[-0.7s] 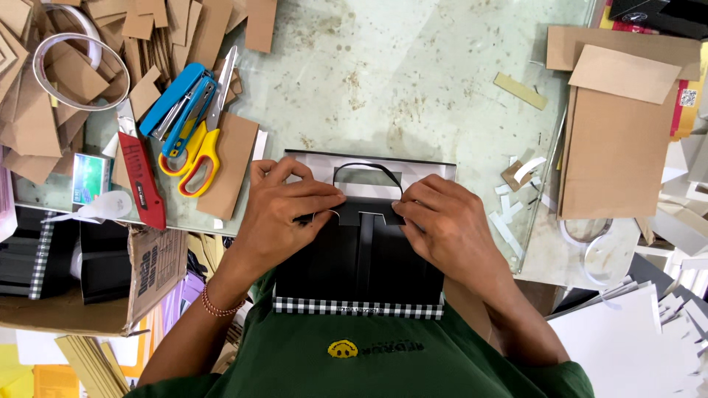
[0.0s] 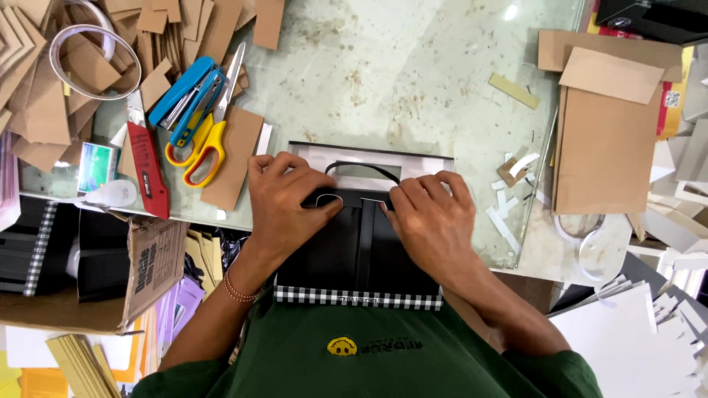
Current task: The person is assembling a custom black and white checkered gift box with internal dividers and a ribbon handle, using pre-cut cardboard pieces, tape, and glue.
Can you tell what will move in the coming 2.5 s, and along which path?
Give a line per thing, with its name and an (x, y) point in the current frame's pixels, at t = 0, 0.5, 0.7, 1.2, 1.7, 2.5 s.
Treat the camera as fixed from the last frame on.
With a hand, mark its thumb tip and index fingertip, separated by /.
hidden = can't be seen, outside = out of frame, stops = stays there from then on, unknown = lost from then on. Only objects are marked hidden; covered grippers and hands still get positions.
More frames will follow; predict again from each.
left hand: (343, 188)/(333, 184) (346, 188)/(318, 176) (347, 187)/(322, 176) (303, 198)/(304, 167) (300, 191)/(309, 178) (295, 192)/(299, 172)
right hand: (389, 196)/(398, 197) (384, 195)/(398, 198) (386, 195)/(398, 198) (435, 216)/(440, 190) (440, 206)/(439, 197) (452, 204)/(443, 195)

